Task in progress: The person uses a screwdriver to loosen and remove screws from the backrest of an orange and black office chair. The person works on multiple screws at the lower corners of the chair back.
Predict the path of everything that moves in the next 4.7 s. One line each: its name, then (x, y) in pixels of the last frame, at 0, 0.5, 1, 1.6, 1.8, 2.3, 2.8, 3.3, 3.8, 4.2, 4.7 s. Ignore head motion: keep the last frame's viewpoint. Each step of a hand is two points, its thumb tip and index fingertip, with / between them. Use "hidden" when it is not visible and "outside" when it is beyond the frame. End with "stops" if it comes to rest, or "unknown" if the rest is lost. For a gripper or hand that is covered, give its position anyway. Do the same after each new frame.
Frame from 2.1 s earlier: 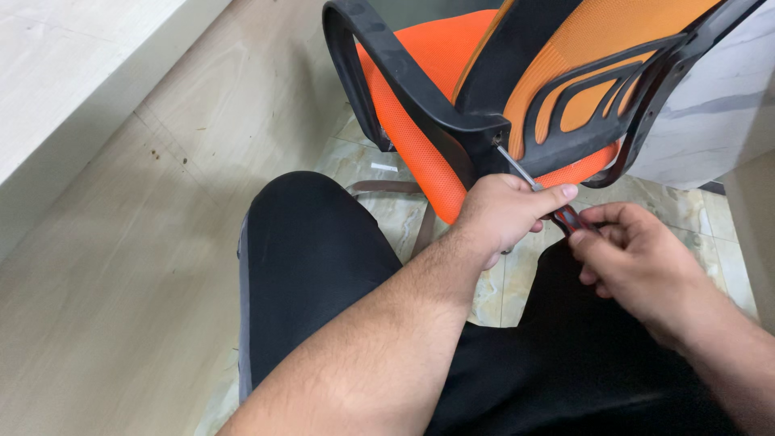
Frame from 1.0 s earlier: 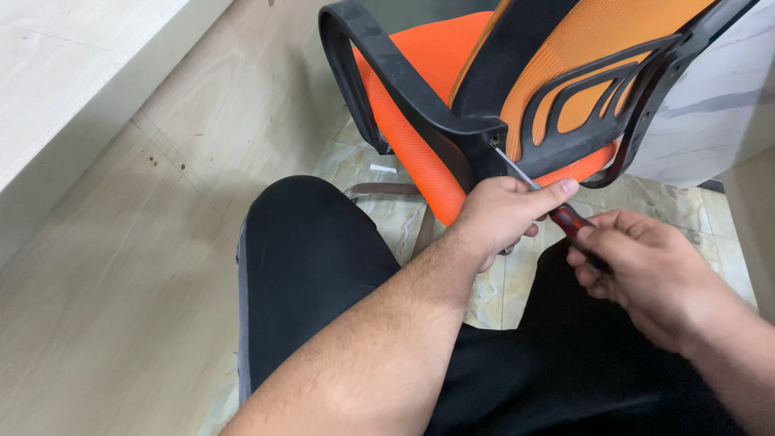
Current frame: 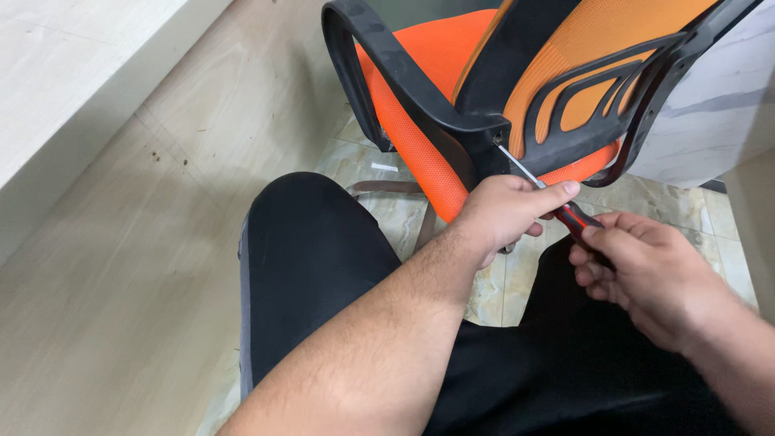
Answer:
right hand: (597, 237)/(588, 240) (596, 238)/(586, 245) (611, 225)/(592, 236) (599, 207)/(573, 227) (578, 246)/(586, 232) (571, 251)/(577, 234) (567, 256)/(571, 236) (574, 249)/(580, 235) (574, 243)/(575, 234) (572, 241)/(572, 237) (587, 236)/(583, 235)

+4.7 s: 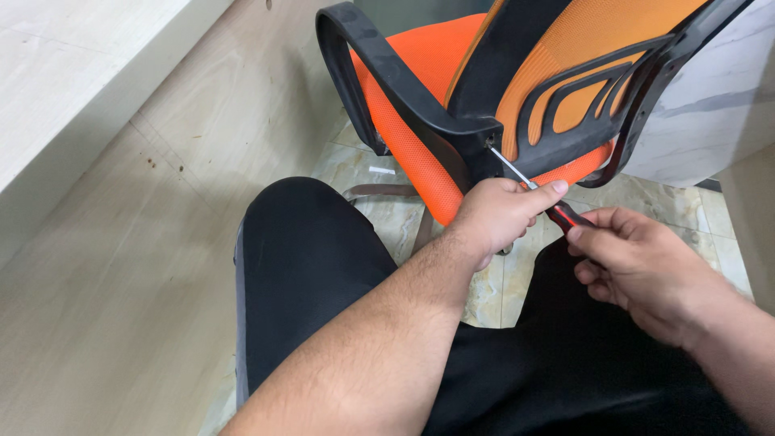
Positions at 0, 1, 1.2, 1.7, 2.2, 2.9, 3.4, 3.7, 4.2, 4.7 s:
left hand: (563, 189)/(539, 218) (566, 192)/(542, 215) (566, 197)/(548, 216) (569, 195)/(549, 215) (565, 191)/(547, 215) (560, 188)/(543, 209) (568, 196)/(549, 216) stops
right hand: (583, 238)/(580, 237) (566, 252)/(570, 238) (606, 234)/(589, 240) (610, 233)/(590, 250) (603, 231)/(586, 242) (587, 230)/(578, 241) (591, 227)/(581, 239) (600, 231)/(581, 241) (605, 228)/(581, 244) (608, 225)/(584, 239)

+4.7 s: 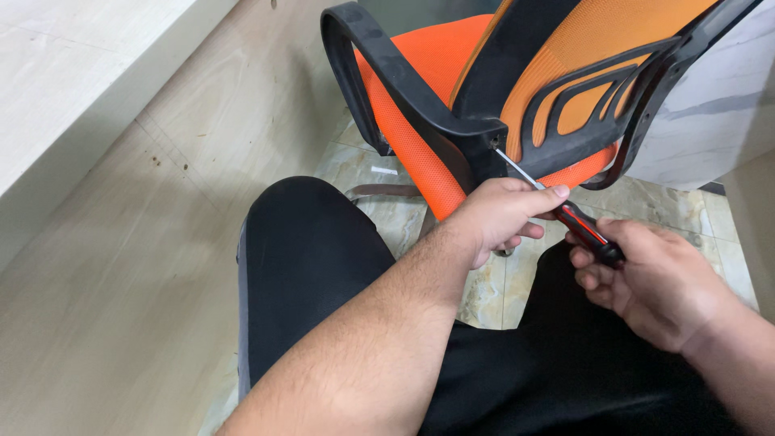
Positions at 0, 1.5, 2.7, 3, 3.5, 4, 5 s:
right hand: (608, 224)/(584, 239) (607, 226)/(593, 232) (591, 228)/(591, 224) (604, 222)/(592, 216) (602, 229)/(596, 217) (583, 248)/(593, 218) (576, 239)/(591, 202)

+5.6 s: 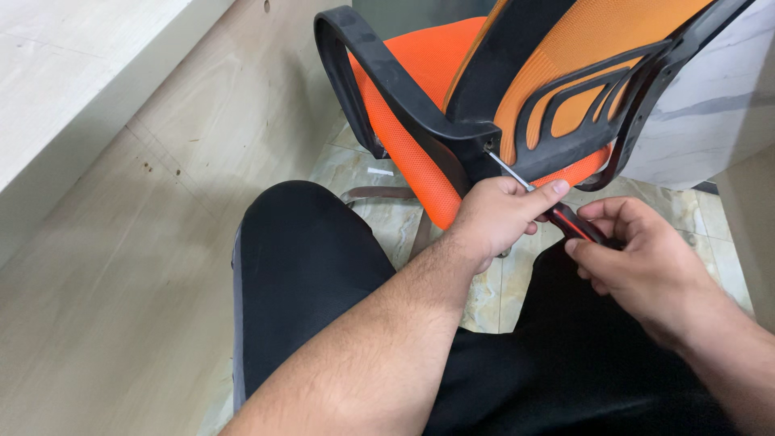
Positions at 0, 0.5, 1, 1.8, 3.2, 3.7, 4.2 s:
right hand: (573, 246)/(579, 223) (585, 234)/(584, 225) (586, 234)/(576, 235) (592, 223)/(571, 233) (595, 231)/(584, 228) (596, 237)/(587, 227) (589, 236)/(586, 225)

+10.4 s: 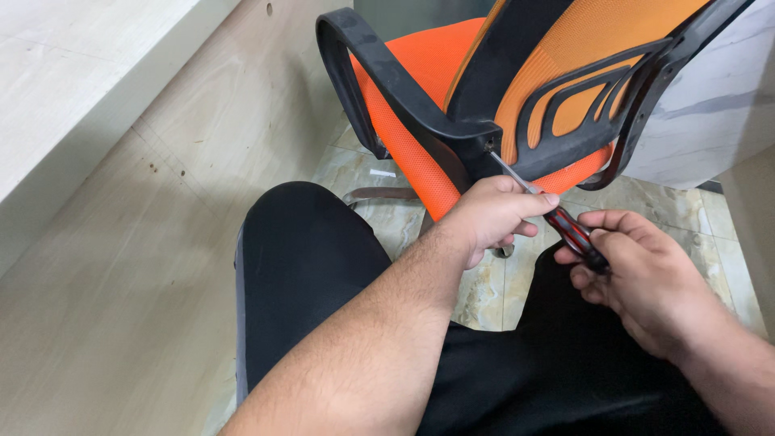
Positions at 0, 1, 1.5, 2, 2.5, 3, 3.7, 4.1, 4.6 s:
right hand: (595, 234)/(578, 222) (588, 238)/(575, 226) (593, 237)/(582, 227) (574, 241)/(575, 225) (577, 246)/(574, 229) (564, 252)/(561, 230) (586, 234)/(570, 226) (579, 240)/(565, 230) (577, 237)/(561, 224)

